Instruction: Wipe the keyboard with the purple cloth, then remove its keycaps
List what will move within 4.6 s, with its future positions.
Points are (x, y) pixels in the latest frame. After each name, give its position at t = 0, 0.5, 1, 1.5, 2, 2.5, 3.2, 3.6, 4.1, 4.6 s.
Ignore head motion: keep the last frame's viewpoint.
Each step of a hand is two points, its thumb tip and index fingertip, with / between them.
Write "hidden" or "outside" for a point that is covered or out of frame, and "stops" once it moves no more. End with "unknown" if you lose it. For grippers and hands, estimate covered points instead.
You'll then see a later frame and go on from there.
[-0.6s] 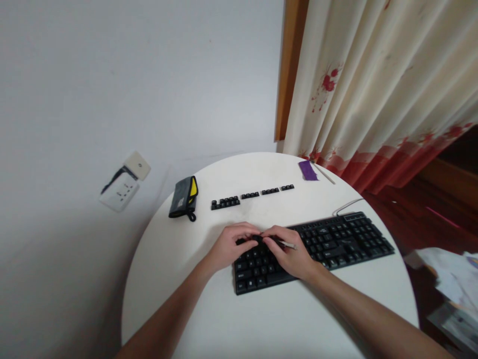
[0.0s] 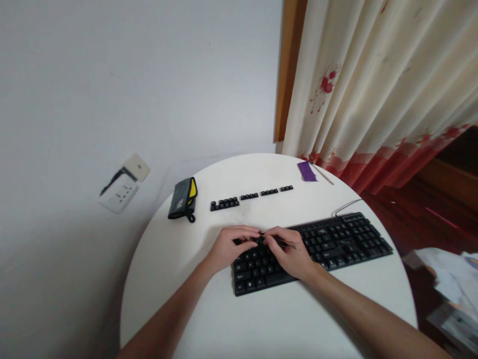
wire keycap puller: (279, 240) (288, 235) (275, 243) (271, 245) (256, 207) (247, 204) (246, 202) (246, 202) (292, 197) (304, 218)
black keycap: (260, 239) (254, 235) (257, 238) (258, 241) (250, 209) (243, 206) stops
left hand: (256, 243)/(260, 238) (255, 237)/(258, 232) (256, 241)/(257, 237) (257, 245)/(257, 237) (211, 210)/(225, 217) (210, 209)/(224, 217) (210, 209)/(224, 217) (210, 209)/(224, 217) (209, 210)/(223, 219) (220, 213)/(231, 225)
right hand: (268, 238)/(264, 242) (282, 228)/(273, 236) (263, 244)/(257, 239) (262, 246)/(257, 241) (252, 211)/(255, 213) (246, 208)/(248, 209) (245, 206)/(247, 207) (245, 204)/(247, 207) (295, 179)/(283, 190) (298, 206)/(297, 219)

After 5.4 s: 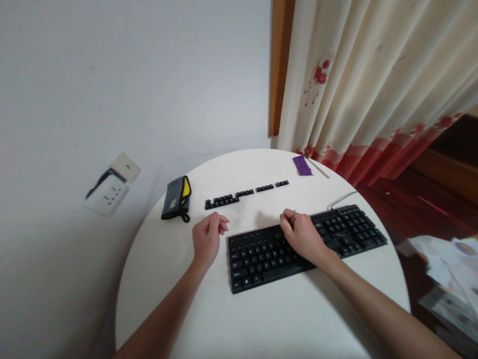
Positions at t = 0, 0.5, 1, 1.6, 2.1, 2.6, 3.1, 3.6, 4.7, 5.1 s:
wire keycap puller: (290, 220) (287, 222) (283, 227) (289, 221) (293, 217) (274, 236) (274, 241) (270, 245) (265, 228) (269, 242)
black keycap: hidden hidden hidden hidden (277, 230) (254, 238) (251, 239) (244, 239) (251, 231) (253, 237)
left hand: (217, 213)/(228, 223) (217, 213)/(228, 223) (217, 213)/(228, 224) (217, 213)/(228, 224) (218, 213)/(229, 223) (251, 241)/(256, 226) (252, 244)/(253, 238) (254, 249)/(253, 242) (250, 234)/(251, 229) (252, 241)/(252, 237)
right hand: (282, 216)/(287, 229) (280, 219)/(284, 230) (275, 225)/(278, 231) (279, 219)/(281, 230) (281, 212)/(284, 225) (264, 236)/(262, 239) (261, 241)/(257, 243) (259, 245)/(253, 245) (271, 230)/(263, 233) (259, 244)/(253, 236)

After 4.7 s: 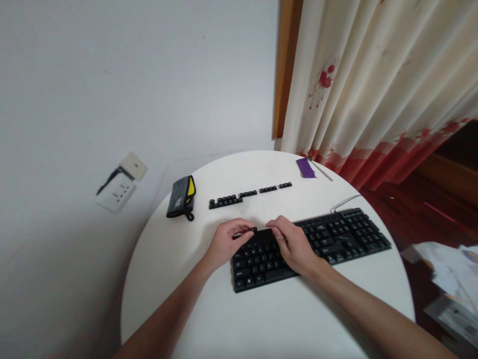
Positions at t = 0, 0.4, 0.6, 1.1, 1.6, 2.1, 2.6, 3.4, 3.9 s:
wire keycap puller: (269, 228) (272, 242) (271, 243) (259, 202) (250, 199) (249, 198) (249, 197) (292, 182) (307, 212)
black keycap: (254, 230) (257, 237) (258, 239) (253, 206) (246, 204) (244, 200) stops
left hand: (253, 233)/(255, 228) (256, 241)/(256, 236) (256, 242)/(256, 238) (211, 209)/(226, 213) (211, 209)/(225, 215) (210, 209)/(225, 215) (212, 209)/(226, 216) (215, 209)/(227, 217) (225, 214)/(235, 222)
right hand: (274, 230)/(266, 232) (262, 244)/(256, 236) (261, 245)/(256, 240) (255, 207)/(256, 205) (250, 206)/(252, 205) (248, 203)/(250, 204) (248, 202)/(250, 204) (283, 174)/(275, 185) (301, 198)/(297, 213)

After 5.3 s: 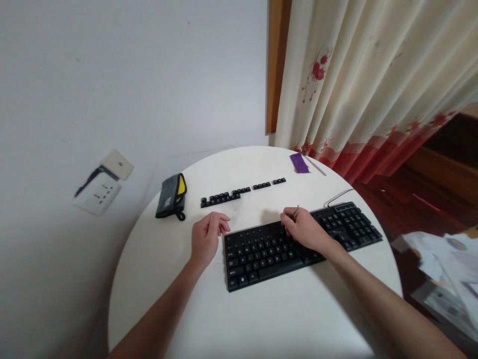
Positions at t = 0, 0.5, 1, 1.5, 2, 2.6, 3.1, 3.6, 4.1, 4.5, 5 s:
wire keycap puller: (293, 216) (296, 212) (280, 225) (271, 238) (274, 237) (280, 231) (265, 244) (266, 247) (258, 206) (248, 194) (247, 193)
black keycap: hidden hidden (260, 228) (248, 235) (246, 237) (247, 236) (250, 240) (250, 244) (251, 207) (243, 198) (242, 197)
left hand: (218, 213)/(229, 222) (219, 213)/(229, 222) (235, 222)/(239, 221) (249, 241)/(252, 229) (249, 243)/(251, 232) (250, 241)/(250, 235) (252, 246)/(250, 238) (253, 256)/(250, 242) (207, 215)/(228, 224) stops
right hand: (282, 215)/(284, 227) (283, 215)/(284, 224) (270, 221)/(271, 228) (258, 239)/(254, 239) (258, 236)/(254, 236) (276, 221)/(272, 234) (256, 246)/(251, 241) (255, 249)/(250, 244) (255, 208)/(256, 208) (248, 199)/(250, 201) (246, 198)/(249, 200)

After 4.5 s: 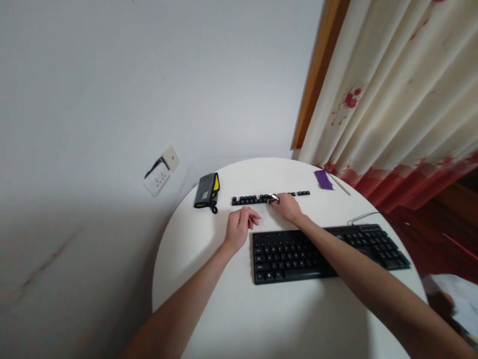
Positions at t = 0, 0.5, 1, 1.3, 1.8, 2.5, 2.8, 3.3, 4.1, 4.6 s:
wire keycap puller: (275, 198) (273, 198) (274, 197) (321, 176) (340, 215) (329, 224) (320, 230) (328, 224) (316, 231) (303, 245)
black keycap: hidden hidden hidden hidden hidden hidden hidden hidden (295, 228) (277, 233)
left hand: (247, 206)/(259, 219) (248, 206)/(260, 219) (249, 206)/(260, 220) (249, 206)/(260, 219) (254, 208)/(263, 222) (258, 210)/(266, 225) (259, 210)/(266, 225) (258, 211)/(266, 225) (273, 225)/(275, 221) (281, 238)/(283, 234)
right hand: (274, 204)/(275, 206) (273, 203)/(274, 205) (273, 201)/(274, 204) (315, 169)/(304, 181) (337, 200)/(332, 213) (318, 219)/(323, 232) (312, 225)/(314, 235) (316, 219)/(317, 232) (306, 226)/(307, 232) (292, 243)/(288, 242)

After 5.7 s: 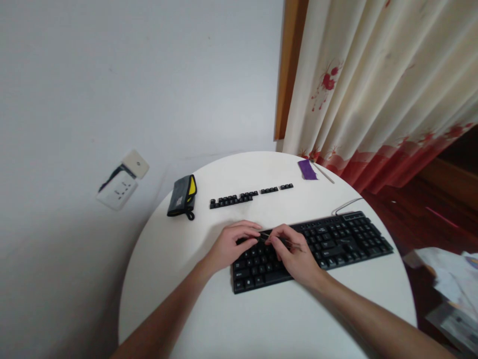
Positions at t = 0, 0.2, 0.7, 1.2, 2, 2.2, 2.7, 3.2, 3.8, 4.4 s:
wire keycap puller: (285, 242) (285, 242) (276, 250) (274, 250) (264, 198) (263, 197) (260, 195) (260, 195) (321, 203) (317, 217)
black keycap: (261, 235) (256, 236) (259, 242) (260, 244) (259, 202) (258, 202) (255, 199) stops
left hand: (258, 241)/(262, 238) (257, 241)/(260, 236) (260, 247)/(261, 240) (259, 247)/(260, 240) (236, 221)/(245, 230) (238, 223)/(246, 232) (239, 224)/(247, 234) (239, 224)/(248, 234) (239, 222)/(246, 232) (243, 224)/(248, 234)
right hand: (272, 238)/(270, 243) (274, 235)/(272, 242) (269, 247)/(263, 244) (264, 248)/(261, 244) (262, 204)/(264, 205) (261, 204)/(264, 204) (259, 201)/(260, 202) (260, 200)/(260, 202) (325, 185)/(309, 200) (304, 212)/(311, 226)

